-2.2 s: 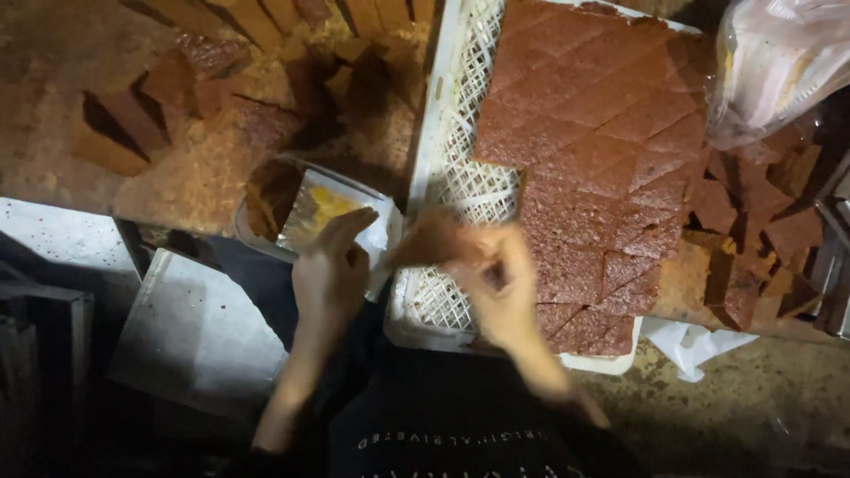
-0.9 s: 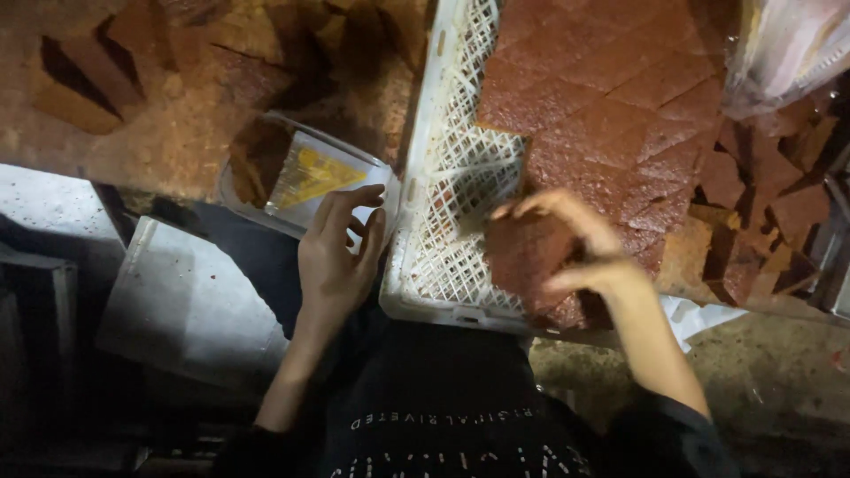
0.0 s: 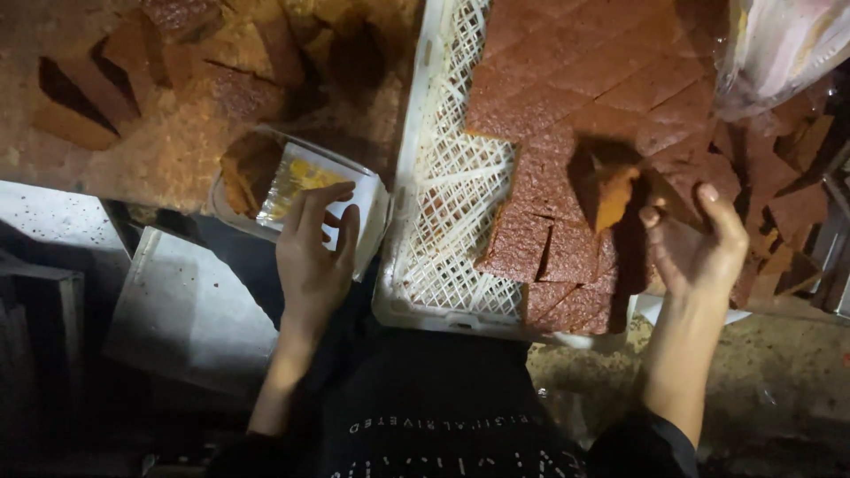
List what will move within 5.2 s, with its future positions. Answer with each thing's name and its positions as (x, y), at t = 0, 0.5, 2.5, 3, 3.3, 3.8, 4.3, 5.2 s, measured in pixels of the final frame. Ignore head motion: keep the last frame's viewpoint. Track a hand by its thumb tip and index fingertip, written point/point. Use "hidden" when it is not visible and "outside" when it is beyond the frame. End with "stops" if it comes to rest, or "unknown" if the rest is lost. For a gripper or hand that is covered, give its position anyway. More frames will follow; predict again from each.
brown cake wedge: (518, 243) (518, 243) hidden hidden (498, 266) (539, 253) (622, 201) (602, 174)
brown cake wedge: hidden hidden hidden hidden hidden (571, 226) (680, 189) (662, 163)
left hand: (350, 210)/(351, 192) (357, 210)/(355, 189) (352, 237)/(346, 230) (367, 230)/(355, 228) (365, 229)/(352, 227) (355, 213)/(342, 210) (359, 202)/(345, 199) (360, 201)/(352, 201)
right hand: (692, 190)/(676, 188) (680, 191)/(703, 161) unknown

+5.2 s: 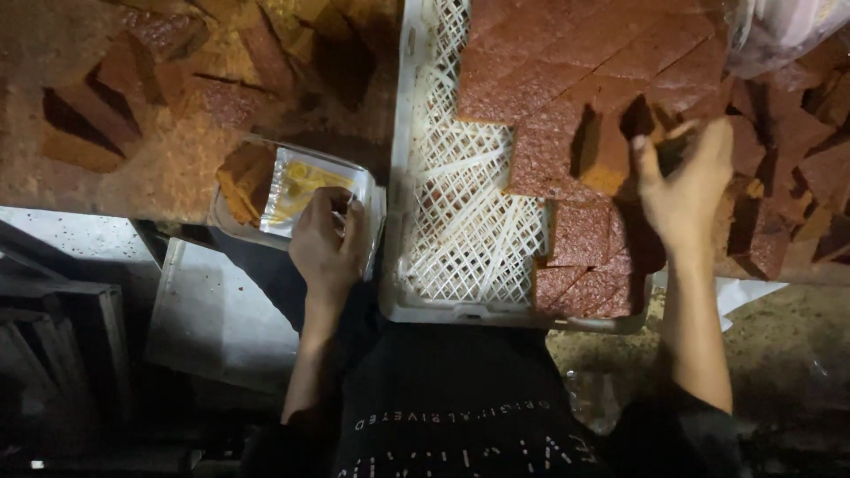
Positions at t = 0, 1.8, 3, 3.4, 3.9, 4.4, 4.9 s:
brown cake wedge: hidden hidden (633, 136) (658, 142) (658, 142) (608, 107) (586, 111)
brown cake wedge: hidden hidden hidden (709, 139) (689, 160) (628, 87) (606, 108)

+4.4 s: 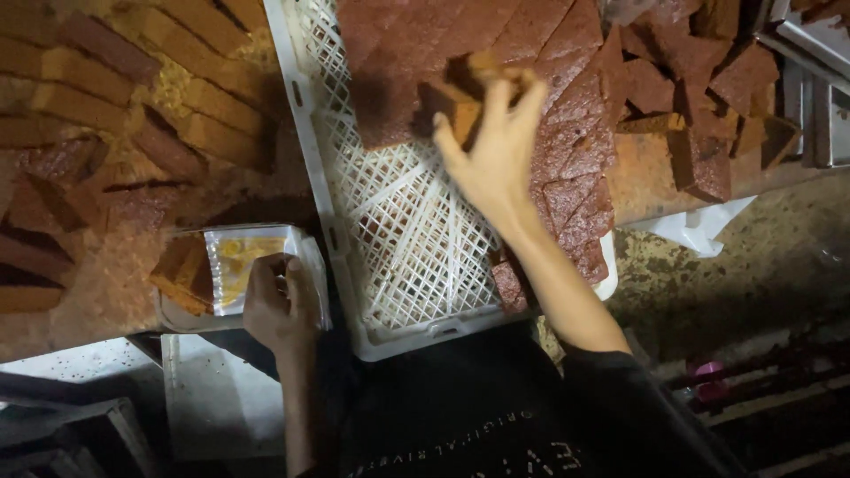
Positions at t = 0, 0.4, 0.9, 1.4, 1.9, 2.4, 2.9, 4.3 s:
brown cake wedge: (494, 73) (488, 96) hidden hidden hidden hidden hidden hidden
brown cake wedge: (507, 281) (507, 281) (507, 281) (507, 281) (507, 281) (496, 274) (527, 147) (503, 152)
left hand: (290, 262)/(288, 263) (288, 261)/(289, 263) (283, 259)/(284, 257) (269, 248)/(283, 255) (279, 248)/(277, 254) (282, 253)/(280, 257) stops
right hand: (438, 115)/(481, 81) (432, 128)/(484, 115) unknown

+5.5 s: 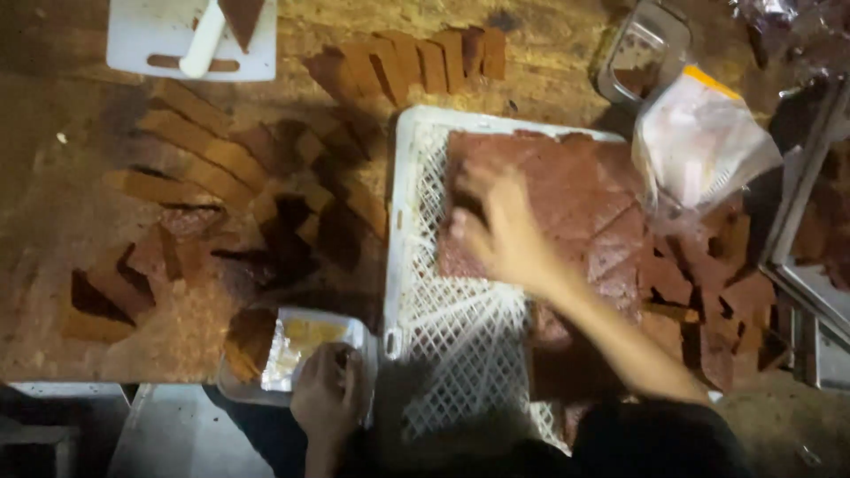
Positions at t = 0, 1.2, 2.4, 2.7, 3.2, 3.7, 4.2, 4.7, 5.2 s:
brown cake wedge: hidden (572, 358) (475, 360) (462, 358) hidden hidden hidden hidden hidden
brown cake wedge: hidden (612, 384) (508, 349) (492, 342) hidden hidden hidden hidden hidden
left hand: (352, 355)/(352, 355) (349, 361)/(344, 359) (347, 368)/(342, 370) (346, 367)/(342, 367) (333, 370)/(332, 371) (316, 379)/(315, 373) (326, 371)/(320, 359) (330, 375)/(329, 355) (322, 379)/(332, 353)
right hand: (457, 206)/(461, 175) (571, 374)/(611, 374) (469, 386)/(504, 362) (460, 382)/(483, 356) unknown

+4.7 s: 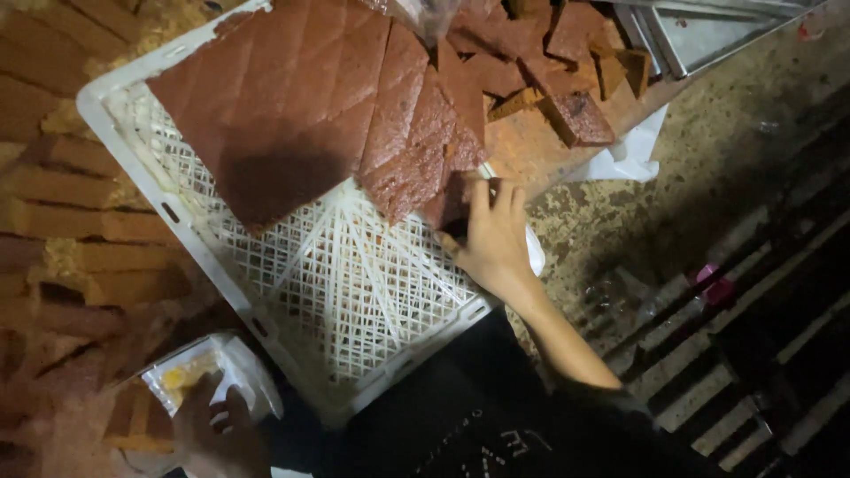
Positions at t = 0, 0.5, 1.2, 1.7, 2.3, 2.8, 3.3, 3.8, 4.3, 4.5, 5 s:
brown cake wedge: (385, 193) (376, 189) (351, 285) (255, 394) (281, 364) (293, 326) (299, 285) (319, 290) (282, 302) (264, 314) (316, 258)
brown cake wedge: hidden (412, 178) (373, 236) (367, 233) stops
clear plastic wrapper with yellow print: (190, 376) (181, 384) (166, 401) (156, 358) (157, 367) (164, 357) (150, 342) (100, 332) (115, 349) (110, 315) (164, 340)
left hand: (227, 391)/(210, 378) (221, 400)/(206, 376) (171, 452)/(150, 404) (260, 377)/(202, 362) (262, 389)/(217, 356) (264, 367)/(219, 344) (232, 354)/(184, 319) (188, 339)/(186, 333) (218, 340)/(186, 312) (237, 325)/(200, 297) (238, 336)/(191, 312)
right hand: (432, 240)/(467, 182) (359, 246)/(379, 212) (353, 303)/(366, 286) (307, 404)/(268, 394) (307, 383)/(288, 372) (318, 337)/(300, 333) (324, 284)/(311, 277) (312, 304)/(321, 265) (305, 312)/(276, 305) (279, 332)/(249, 327) (315, 276)/(316, 230)

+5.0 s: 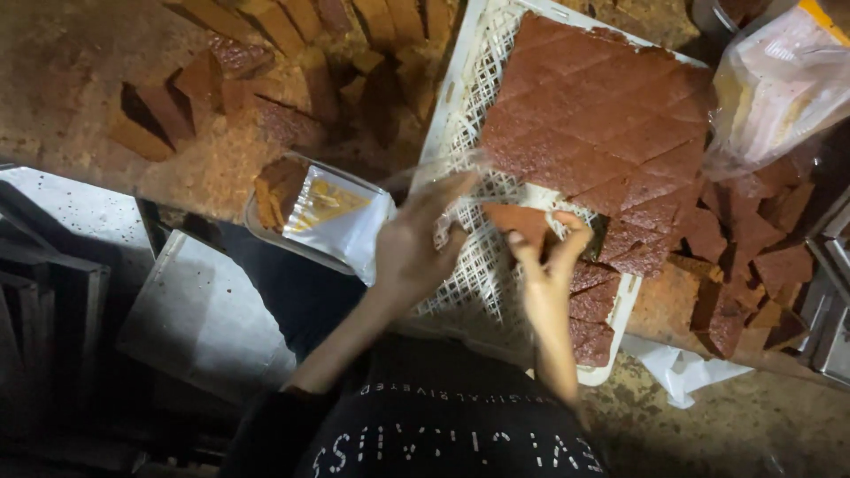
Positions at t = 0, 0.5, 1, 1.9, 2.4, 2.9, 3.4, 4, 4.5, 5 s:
brown cake wedge: (518, 226) (529, 228) (462, 234) (520, 232) (550, 230) (493, 243) (480, 239) hidden hidden hidden
brown cake wedge: (541, 243) (541, 243) (541, 243) (541, 243) (541, 243) (541, 243) (541, 243) (541, 243) (514, 245) (515, 261)
clear plastic wrapper with yellow print: (432, 179) (414, 156) (408, 142) (476, 226) (392, 161) (412, 157) (428, 167) hidden hidden hidden
left hand: (464, 224)/(475, 184) (440, 204)/(456, 192) (458, 216)/(469, 182) (490, 270)/(505, 236) (440, 185)/(446, 171) (448, 216)/(488, 181) (465, 234)/(490, 204) (389, 232)/(379, 224) (375, 224)/(368, 218) (358, 225)/(354, 223)
right hand: (517, 237)/(554, 213) (525, 256)/(560, 231) (468, 262)/(470, 228) (493, 214)/(500, 199) (514, 249)/(546, 221) (490, 262)/(512, 221) (486, 253)/(498, 234) (587, 219)/(665, 188) (497, 270)/(531, 240) (483, 258)/(529, 227)

